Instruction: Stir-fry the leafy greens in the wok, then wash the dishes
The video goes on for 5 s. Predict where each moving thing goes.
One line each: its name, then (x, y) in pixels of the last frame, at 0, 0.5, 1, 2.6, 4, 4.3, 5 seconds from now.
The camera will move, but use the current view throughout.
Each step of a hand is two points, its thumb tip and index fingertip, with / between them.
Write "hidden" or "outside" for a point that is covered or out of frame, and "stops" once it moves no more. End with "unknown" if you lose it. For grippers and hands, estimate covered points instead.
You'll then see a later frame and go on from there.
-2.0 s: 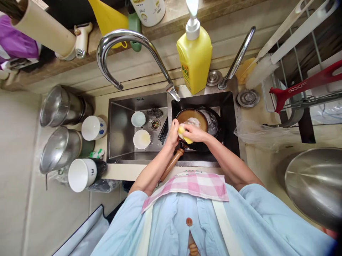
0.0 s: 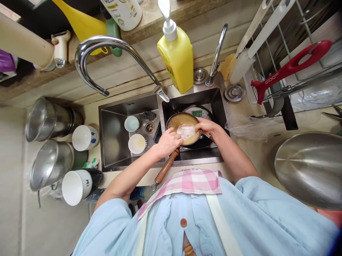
brown ceramic bowl: (183, 129) (186, 124) hidden (174, 118) (176, 127) (180, 130) (183, 121)
yellow and green sponge: (197, 114) (196, 113) (179, 123) (192, 121) (176, 134) (188, 115) (197, 136)
left hand: (184, 142)/(181, 143) (189, 136)/(185, 133) unknown
right hand: (192, 128)/(186, 123) (193, 118)/(194, 112) (180, 129)/(175, 122) (189, 121)/(186, 116) (176, 134)/(169, 125) (188, 111)/(186, 111) (192, 127)/(189, 123)

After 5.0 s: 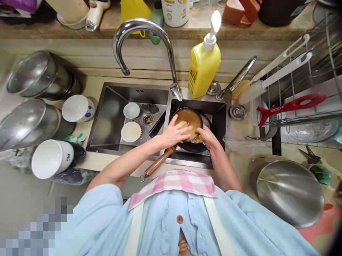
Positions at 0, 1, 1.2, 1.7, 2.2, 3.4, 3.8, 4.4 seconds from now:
brown ceramic bowl: (188, 123) (178, 123) (180, 124) (187, 121) (155, 116) (154, 112) stops
yellow and green sponge: (199, 139) (202, 122) (186, 120) (178, 133) (201, 130) (199, 128) (199, 128) (200, 124)
left hand: (185, 138)/(189, 134) (174, 123)/(167, 116) (176, 120)/(171, 115) (175, 116)/(175, 112) (148, 119)/(144, 115) unknown
right hand: (195, 130)/(193, 127) (201, 122)/(202, 121) (188, 119)/(189, 116) (180, 135)/(179, 134) (202, 129)/(205, 124) (201, 128)/(205, 123) (199, 132)/(201, 124) (199, 128)/(200, 123)

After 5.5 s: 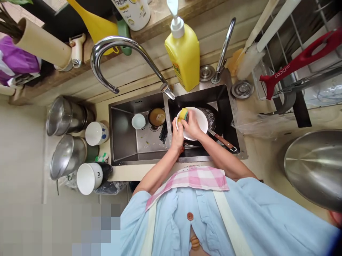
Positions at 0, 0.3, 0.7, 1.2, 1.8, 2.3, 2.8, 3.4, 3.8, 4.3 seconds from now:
yellow and green sponge: (183, 115) (181, 130) (199, 113) (199, 108) (186, 133) (204, 119) (203, 119) (203, 119) (210, 113) (203, 112)
white bowl with black stripes: (193, 123) (189, 120) (183, 117) (181, 116) (188, 114) (185, 114) (194, 119) (185, 120) (190, 118) (189, 122)
left hand: (179, 122)/(179, 116) (175, 118)/(178, 111) (173, 116)/(171, 110) (175, 117)/(171, 109) (181, 117)/(177, 108) (174, 113)/(173, 108) (183, 118)/(180, 112) (176, 119)/(173, 114) (181, 124)/(176, 113) (191, 138)/(186, 139)
right hand: (183, 121)/(182, 114) (182, 132)/(178, 132) (202, 115)/(199, 112) (202, 114)/(199, 109) (182, 127)/(177, 128) (207, 119)/(204, 118) unknown

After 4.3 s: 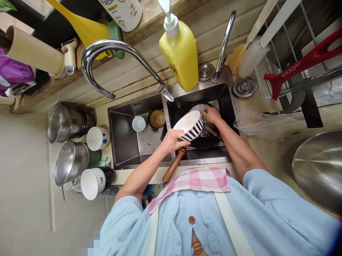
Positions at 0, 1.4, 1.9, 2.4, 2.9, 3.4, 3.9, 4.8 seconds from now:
yellow and green sponge: (204, 112) (203, 108) (206, 113) (209, 117) (211, 119) (209, 119) (203, 121) (191, 125)
white bowl with black stripes: (189, 127) (189, 123) (174, 120) (129, 144) (141, 144) stops
metal spatula with wooden handle: (212, 132) (212, 132) (212, 132) (212, 132) (212, 132) (212, 132) (212, 132) (176, 145)
left hand: (191, 142)/(187, 143) (194, 125)/(193, 121) (190, 123)/(190, 124) (137, 147)/(137, 148) (152, 144)/(152, 143) (153, 144)/(152, 143) (167, 131)/(170, 133) (181, 155)/(179, 154)
right hand: (198, 114)/(200, 112) (203, 108)/(188, 114) unknown

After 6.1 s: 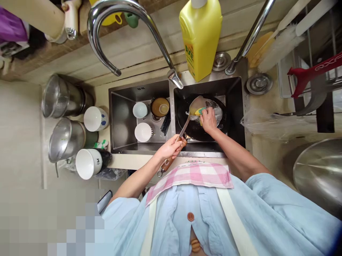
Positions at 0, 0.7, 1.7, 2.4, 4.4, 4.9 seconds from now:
yellow and green sponge: (200, 112) (179, 128) (190, 118) (205, 120) (208, 120) hidden
metal spatula with wooden handle: (184, 129) (185, 122) (178, 136) (175, 132) (219, 131) (219, 131)
left hand: (184, 142)/(184, 140) (175, 139)/(177, 136) (163, 154)/(168, 147) (160, 154)/(165, 147) (152, 165)/(154, 157) (139, 200)/(141, 195)
right hand: (201, 116)/(200, 115) (183, 130)/(178, 129) (192, 115)/(189, 112) (207, 115)/(205, 116) (209, 121)/(211, 114) unknown

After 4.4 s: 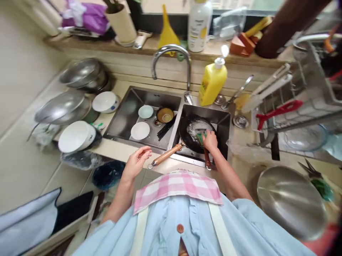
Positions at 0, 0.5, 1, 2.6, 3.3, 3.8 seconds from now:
yellow and green sponge: (202, 137) hidden hidden hidden (195, 133) (195, 133)
left hand: (152, 151)/(152, 148) (121, 185)/(124, 182) (82, 204)/(97, 193) (92, 140)/(107, 139) (161, 118)/(160, 122) (165, 117)/(163, 116)

